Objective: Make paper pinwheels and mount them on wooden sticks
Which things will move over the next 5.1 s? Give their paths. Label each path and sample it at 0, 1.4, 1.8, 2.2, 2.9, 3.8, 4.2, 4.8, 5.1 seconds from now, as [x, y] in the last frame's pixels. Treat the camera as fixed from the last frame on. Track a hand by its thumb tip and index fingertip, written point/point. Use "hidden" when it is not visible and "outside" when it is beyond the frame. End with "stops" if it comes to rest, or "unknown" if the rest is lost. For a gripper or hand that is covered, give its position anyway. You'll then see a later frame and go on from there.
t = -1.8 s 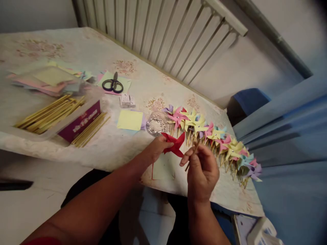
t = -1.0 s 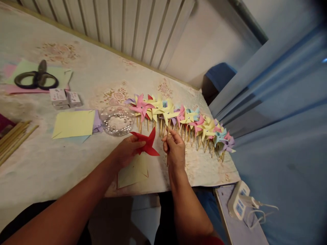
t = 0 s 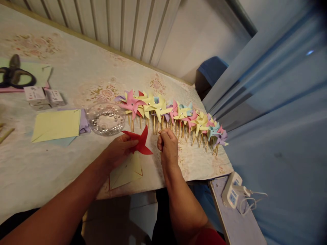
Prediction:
right hand: [162, 131]/[161, 134] [162, 131]/[160, 135] [161, 131]/[159, 135] [160, 132]/[157, 135] [160, 133]/[157, 136] [160, 133]/[156, 134] [160, 133]/[157, 135] [159, 133]/[155, 136] [158, 134]/[154, 136]

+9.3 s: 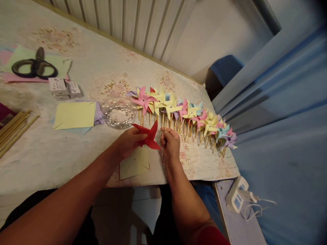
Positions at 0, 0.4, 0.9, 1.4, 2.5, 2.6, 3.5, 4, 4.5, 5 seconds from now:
red paper pinwheel: [150, 136] [150, 137] [149, 135] [147, 136] [142, 140] stops
wooden stick: [163, 144] [164, 144] [162, 144] [158, 148] [150, 148] stops
left hand: [150, 136]/[149, 134] [150, 136]/[150, 134] [149, 135]/[150, 133] [147, 135]/[148, 134] [149, 135]/[139, 137] [149, 135]/[139, 137] [150, 137]/[141, 138] [149, 137]/[142, 137] [150, 136]/[142, 136] [150, 137]/[145, 135]
right hand: [164, 131]/[163, 130] [164, 131]/[162, 130] [162, 132]/[161, 128] [155, 136]/[156, 130] [147, 140]/[149, 140] stops

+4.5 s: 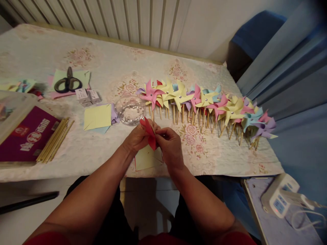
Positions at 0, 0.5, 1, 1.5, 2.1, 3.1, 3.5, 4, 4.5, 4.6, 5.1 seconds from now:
red paper pinwheel: [150, 133] [151, 132] [157, 130] [152, 122] [154, 122] [161, 116] [160, 116] [156, 119] [156, 119] [156, 118] [162, 116]
wooden stick: [158, 141] [158, 141] [161, 145] [156, 139] [157, 138] [162, 134] [161, 135] [158, 140] [158, 141] [158, 140] [162, 135]
left hand: [156, 129]/[150, 130] [157, 130]/[153, 129] [156, 128]/[155, 126] [151, 122]/[152, 120] [152, 123]/[153, 121] [149, 116]/[155, 122] [156, 125]/[157, 123] [151, 125]/[153, 129] [151, 125]/[151, 129] [151, 125]/[152, 129] [154, 126]/[156, 122]
right hand: [153, 134]/[156, 134] [154, 134]/[156, 134] [155, 134]/[158, 134] [153, 136]/[157, 135] [152, 137]/[156, 136] [160, 130]/[163, 132] [159, 131]/[161, 132] [154, 134]/[157, 135] [154, 134]/[157, 135] [155, 134]/[157, 135] [159, 130]/[162, 132]

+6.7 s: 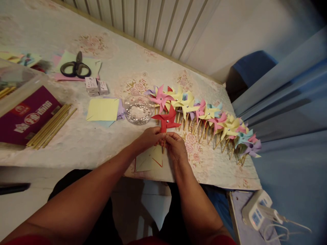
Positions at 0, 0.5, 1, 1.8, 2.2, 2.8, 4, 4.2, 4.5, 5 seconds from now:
red paper pinwheel: [167, 120] [166, 120] [167, 119] [165, 120] [164, 120] [165, 120] [160, 112] stops
wooden stick: [164, 137] [163, 138] [164, 137] [163, 137] [162, 138] [162, 137] [160, 131] stops
left hand: [165, 135]/[163, 138] [165, 135]/[162, 138] [165, 136]/[161, 136] [163, 135]/[162, 136] [163, 136]/[164, 136] [163, 136]/[164, 135] [161, 129]/[158, 130] [162, 128]/[158, 130] [164, 131]/[160, 132] [163, 132]/[160, 134]
right hand: [165, 135]/[165, 136] [164, 136]/[164, 134] [164, 136]/[165, 134] [162, 138]/[163, 132] [161, 139]/[162, 131] [162, 139]/[162, 131] [157, 140]/[158, 135] [158, 141]/[158, 139] stops

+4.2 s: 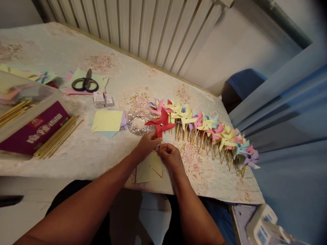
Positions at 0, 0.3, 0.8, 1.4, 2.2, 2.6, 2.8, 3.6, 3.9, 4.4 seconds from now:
red paper pinwheel: [161, 124] [162, 123] [162, 123] [163, 123] [165, 124] [166, 125] [167, 125] [172, 127] [174, 128] [180, 135]
wooden stick: [161, 142] [161, 142] [161, 142] [160, 141] [161, 141] [161, 141] [161, 141] [165, 140] [166, 141] [169, 146]
left hand: [163, 139]/[159, 141] [165, 142]/[161, 143] [164, 143]/[160, 144] [164, 142]/[161, 144] [165, 143]/[161, 144] [165, 143]/[161, 144] [166, 144]/[161, 145] [168, 145]/[162, 146] [168, 145]/[162, 146] [170, 149]/[164, 151]
right hand: [159, 151]/[159, 149] [160, 151]/[160, 150] [160, 152]/[160, 151] [160, 152]/[161, 151] [159, 151]/[161, 152] [160, 151]/[161, 152] [160, 151]/[161, 152] [164, 149]/[165, 148] [186, 141]/[186, 138] [185, 144]/[186, 135]

